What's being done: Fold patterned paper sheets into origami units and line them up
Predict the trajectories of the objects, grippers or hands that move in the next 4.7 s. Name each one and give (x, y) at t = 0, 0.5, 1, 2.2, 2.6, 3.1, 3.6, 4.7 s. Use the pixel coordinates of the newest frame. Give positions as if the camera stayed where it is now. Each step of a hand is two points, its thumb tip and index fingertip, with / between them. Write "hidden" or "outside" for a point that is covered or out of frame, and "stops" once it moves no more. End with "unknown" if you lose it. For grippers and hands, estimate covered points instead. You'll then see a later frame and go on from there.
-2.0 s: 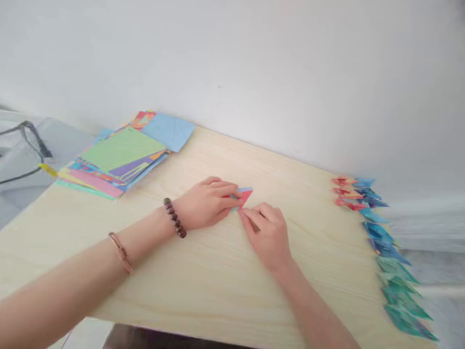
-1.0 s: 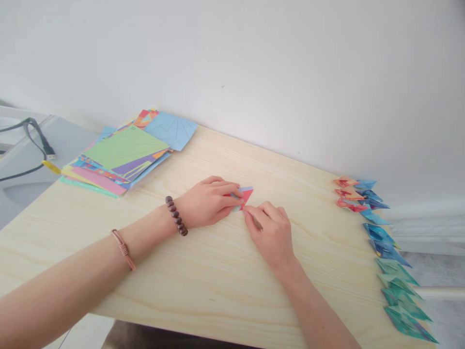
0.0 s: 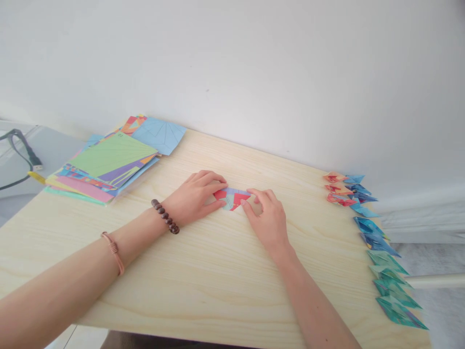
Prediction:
red and blue patterned origami paper: (232, 198) (231, 207) (230, 210) (229, 219) stops
left hand: (225, 202)/(230, 188) (226, 204)/(231, 198) (227, 207)/(233, 200) (225, 216)/(219, 208) (224, 217)/(225, 212) (225, 215)/(227, 216) (213, 218)/(225, 214) (212, 219)/(226, 218)
right hand: (247, 202)/(247, 192) (243, 206)/(242, 202) (243, 207)/(243, 205) (237, 213)/(241, 214) (245, 217)/(243, 217) (245, 218)/(241, 218) (252, 223)/(238, 219) (250, 228)/(238, 219)

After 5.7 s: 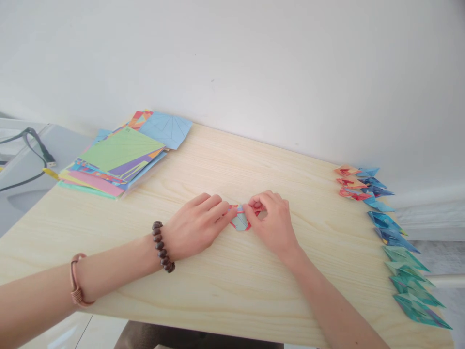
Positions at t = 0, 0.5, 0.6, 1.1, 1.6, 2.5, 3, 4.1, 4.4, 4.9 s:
red and blue patterned origami paper: (240, 216) (243, 217) (243, 217) (245, 216) (245, 216) (247, 214) (247, 213) (245, 211) (246, 209) (245, 205)
left hand: (226, 220)/(238, 212) (228, 223)/(232, 222) (227, 222)/(233, 221) (225, 222)/(232, 220) (224, 217)/(239, 212) (247, 204)/(247, 195) (248, 203)/(246, 193) (231, 199)/(233, 190) (221, 196)/(234, 189) (237, 202)/(238, 199)
right hand: (248, 206)/(250, 210) (251, 209)/(249, 209) (253, 209)/(250, 205) (266, 207)/(258, 201) (272, 203)/(264, 194) (256, 204)/(255, 205) (256, 206)/(254, 202) (260, 206)/(255, 201) (261, 206)/(255, 201) (258, 209)/(256, 200)

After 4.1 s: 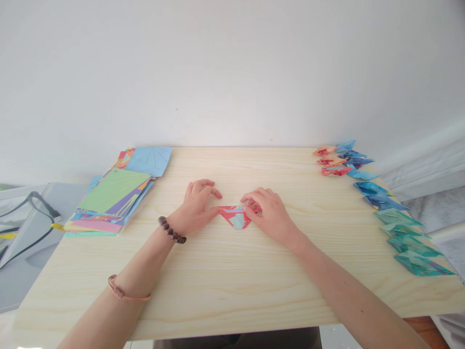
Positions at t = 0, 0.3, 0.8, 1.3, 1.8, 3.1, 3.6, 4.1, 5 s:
red and blue patterned origami paper: (236, 215) (237, 213) (234, 210) (236, 209) (234, 203) (237, 203) stops
left hand: (221, 208)/(222, 199) (211, 207)/(222, 198) (227, 209)/(228, 206) (232, 212)/(233, 202) (226, 211)/(234, 206) (221, 210)/(231, 210) (225, 208)/(222, 210) (229, 208)/(220, 211) (226, 209)/(238, 211)
right hand: (248, 207)/(243, 204) (250, 207)/(244, 204) (246, 210)/(243, 203) (247, 210)/(247, 208) (246, 209)/(240, 212) (254, 210)/(251, 211) (256, 205)/(258, 209) stops

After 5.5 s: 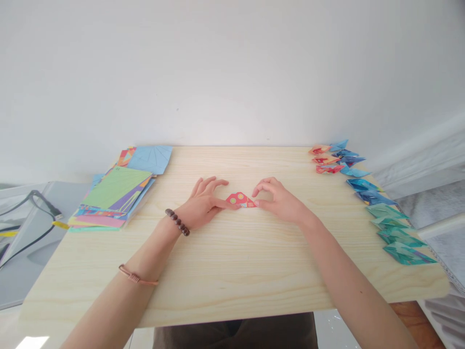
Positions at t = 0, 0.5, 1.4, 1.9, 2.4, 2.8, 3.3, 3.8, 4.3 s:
left hand: (222, 205)/(239, 207) (223, 206)/(238, 207) (224, 206)/(236, 208) (224, 206)/(237, 209) (220, 205)/(232, 209) (217, 206)/(230, 209) (227, 209)/(232, 197) (231, 206)/(233, 193) (231, 206)/(230, 197)
right hand: (256, 202)/(254, 198) (265, 191)/(259, 191) (247, 204)/(247, 194) (258, 203)/(252, 193) (263, 204)/(251, 193) (251, 202)/(250, 193) (242, 206)/(244, 197) (242, 206)/(240, 202) (243, 209)/(241, 198)

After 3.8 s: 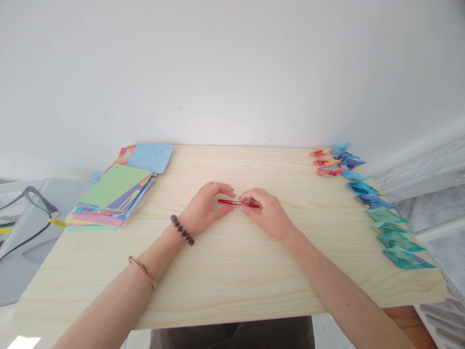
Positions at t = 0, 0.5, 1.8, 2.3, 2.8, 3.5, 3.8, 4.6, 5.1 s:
left hand: (232, 207)/(234, 194) (232, 207)/(232, 198) (229, 217)/(233, 209) (230, 219)/(233, 210) (229, 219)/(232, 212) (227, 220)/(231, 213) (227, 220)/(231, 213) (227, 221)/(232, 214) (224, 222)/(230, 217)
right hand: (243, 208)/(241, 203) (244, 210)/(243, 199) (239, 218)/(238, 208) (240, 219)/(242, 211) (239, 219)/(240, 211) (239, 220)/(240, 211) (240, 220)/(240, 211) (245, 221)/(241, 212) (246, 221)/(244, 213)

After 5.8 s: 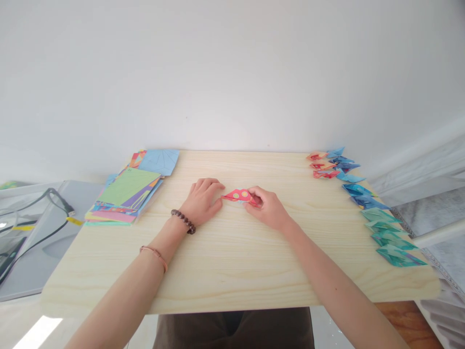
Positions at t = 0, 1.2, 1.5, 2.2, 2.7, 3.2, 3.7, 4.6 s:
red and blue patterned origami paper: (240, 196) (241, 201) (239, 203) (240, 209) (241, 198) (243, 198) (239, 196) (238, 196)
left hand: (220, 200)/(226, 189) (238, 203)/(240, 204) (237, 200)/(239, 212) (236, 199)/(233, 189) (230, 197)/(228, 194) (230, 198)/(231, 194) (230, 198)/(232, 195) (229, 197)/(232, 198)
right hand: (247, 205)/(245, 198) (248, 196)/(244, 200) (249, 193)/(244, 198) (245, 204)/(244, 203) (246, 204)/(242, 199) stops

